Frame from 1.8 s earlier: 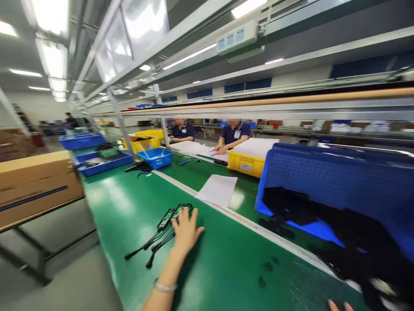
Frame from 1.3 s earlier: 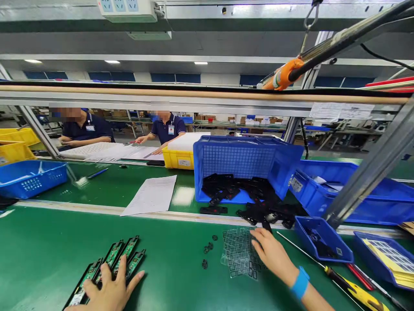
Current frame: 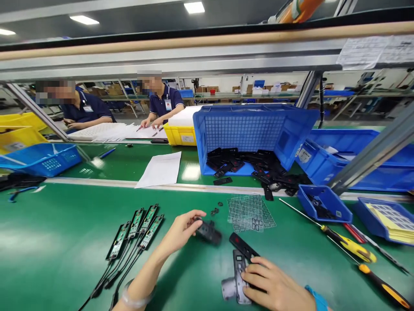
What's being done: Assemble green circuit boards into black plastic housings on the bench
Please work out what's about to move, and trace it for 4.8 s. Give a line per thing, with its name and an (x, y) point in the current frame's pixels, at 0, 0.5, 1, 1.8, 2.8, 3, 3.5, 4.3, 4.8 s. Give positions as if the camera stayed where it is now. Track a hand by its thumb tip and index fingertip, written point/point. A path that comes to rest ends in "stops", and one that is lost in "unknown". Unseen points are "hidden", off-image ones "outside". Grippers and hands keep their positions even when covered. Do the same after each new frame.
black plastic housing cover: (245, 248) (245, 254) (245, 254) (244, 282) (240, 284) stops
black plastic housing cover: (241, 276) (220, 281) (233, 288) (231, 277) (231, 277) (231, 277) (231, 277) (233, 273) (235, 275)
black plastic housing cover: (230, 288) (223, 281) (217, 275) (219, 273) stops
black plastic housing cover: (207, 231) (204, 273) (209, 273) (206, 268) (206, 274) stops
small black button: (212, 224) (212, 224) (212, 224) (211, 219) (207, 259) (204, 258) (206, 267) hidden hidden
small black button: (213, 213) (213, 213) (213, 213) (213, 213) (217, 264) (218, 263) (219, 268) hidden hidden
small black button: (217, 210) (217, 210) (217, 210) (217, 210) (217, 210) (217, 210) (212, 213) (231, 262) (233, 267)
left hand: (202, 219)/(205, 216) (211, 261)/(212, 244) outside/(227, 255) (213, 231)/(217, 222) (202, 264)/(211, 264) (200, 259)/(206, 258) (200, 257)/(204, 255) (206, 265)/(210, 264) (207, 262)/(214, 262)
right hand: (251, 293)/(244, 292) (233, 296)/(224, 292) (239, 299)/(234, 295) (242, 248)/(232, 248) (221, 262)/(219, 269) (221, 262)/(222, 270) (212, 215)/(212, 218) (232, 264)/(232, 271) (219, 209)/(218, 207)

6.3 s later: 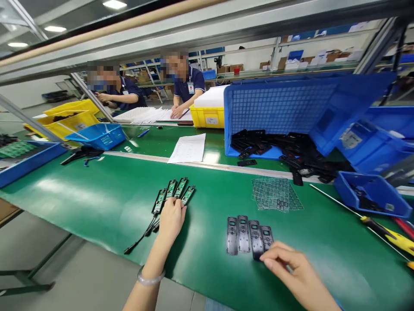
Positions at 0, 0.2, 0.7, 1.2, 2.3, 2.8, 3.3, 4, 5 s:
green circuit board in black housing with cable: (188, 196) (212, 201) (319, 244) (287, 253) (269, 240) (277, 243) (341, 243) stops
green circuit board in black housing with cable: (180, 187) (180, 187) (180, 187) (180, 187) (180, 187) (180, 187) (191, 188) (292, 237) (262, 246)
black plastic housing cover: (268, 241) (268, 241) (271, 248) (285, 247) (268, 235) (276, 240) (341, 242) stops
left hand: (185, 206)/(183, 208) (207, 213)/(206, 215) (263, 230)/(271, 222) (278, 248)/(272, 226) (258, 234)/(254, 216) (261, 239)/(252, 211) (190, 196)/(191, 198) (256, 226)/(260, 213) (255, 234)/(253, 223)
right hand: (264, 259)/(262, 270) (260, 275)/(243, 264) (337, 251)/(307, 244) (296, 269)/(283, 238) (283, 262)/(273, 241) (289, 264)/(288, 237) (299, 264)/(294, 241) (303, 244)/(281, 241) (271, 258)/(265, 244)

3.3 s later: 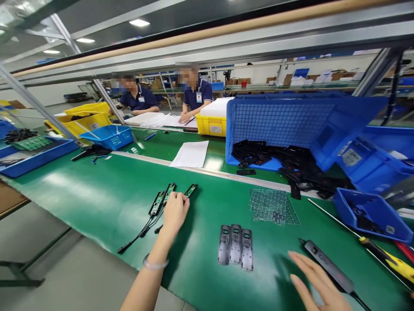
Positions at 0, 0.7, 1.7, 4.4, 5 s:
green circuit board in black housing with cable: (189, 193) (285, 250) (254, 257) (327, 270) (327, 270)
green circuit board in black housing with cable: (169, 194) (169, 194) (169, 194) hidden (251, 256)
black plastic housing cover: (247, 250) (253, 242) (255, 251) (327, 268) (327, 268)
black plastic housing cover: (235, 244) (235, 244) (235, 244) (237, 241) (249, 251)
left hand: (187, 200)/(188, 202) (249, 235)/(255, 223) (247, 243)/(246, 232) (231, 229)/(240, 218) (241, 243)/(242, 229)
right hand: (292, 280)/(288, 255) (295, 258)/(273, 253) (262, 271)/(257, 256) unknown

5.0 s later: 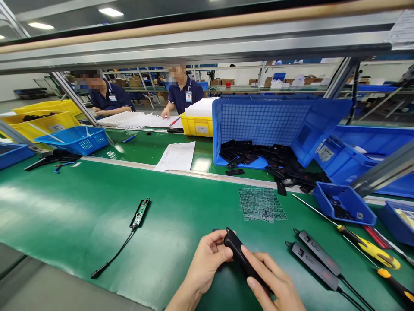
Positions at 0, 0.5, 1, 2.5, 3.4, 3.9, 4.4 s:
green circuit board in black housing with cable: (245, 261) (236, 257) (241, 252) (304, 267) stops
green circuit board in black housing with cable: (140, 213) (140, 213) (140, 213) (265, 250) (244, 262) (240, 258) (238, 261)
black plastic housing cover: (243, 257) (235, 253) (241, 250) (304, 265) stops
black plastic housing cover: (219, 253) (219, 253) (219, 253) (219, 253) (242, 257) (240, 254) (238, 256)
left hand: (234, 250)/(234, 233) (230, 245)/(230, 233) (229, 245)/(229, 227) (210, 231)/(217, 223) (235, 253)/(235, 233) (231, 249)/(233, 232) (230, 249)/(229, 239)
right hand: (252, 277)/(241, 248) (249, 276)/(238, 253) (253, 271)/(246, 252) (273, 252)/(254, 254) (253, 276)/(242, 244) (248, 279)/(235, 254) (248, 273)/(244, 271)

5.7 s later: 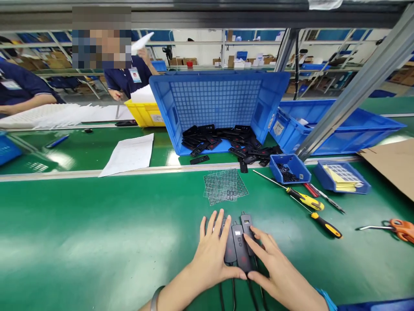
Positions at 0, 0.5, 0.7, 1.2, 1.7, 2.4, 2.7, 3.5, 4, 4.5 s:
clear sheet of small black-framed lenses: (225, 194) (225, 194) (226, 193) (226, 196) (226, 198) (231, 195) (231, 196) (238, 191) stops
small black-framed lens: hidden hidden hidden hidden hidden hidden (229, 200) (230, 208) (228, 204) (223, 199)
left hand: (248, 283)/(231, 217) (245, 264)/(236, 220) (226, 208)/(230, 202) (225, 200)/(225, 200) (222, 202)/(224, 200) (224, 199)/(228, 197) (228, 202)/(230, 197) (230, 211)/(231, 205) (227, 206)/(230, 209) (221, 198)/(222, 202)
right hand: (254, 265)/(242, 236) (255, 263)/(244, 244) (260, 244)/(250, 229) (252, 227)/(243, 224) (240, 207)/(236, 204) (233, 198)/(230, 204) (234, 198)/(231, 204) (241, 190)/(236, 191) stops

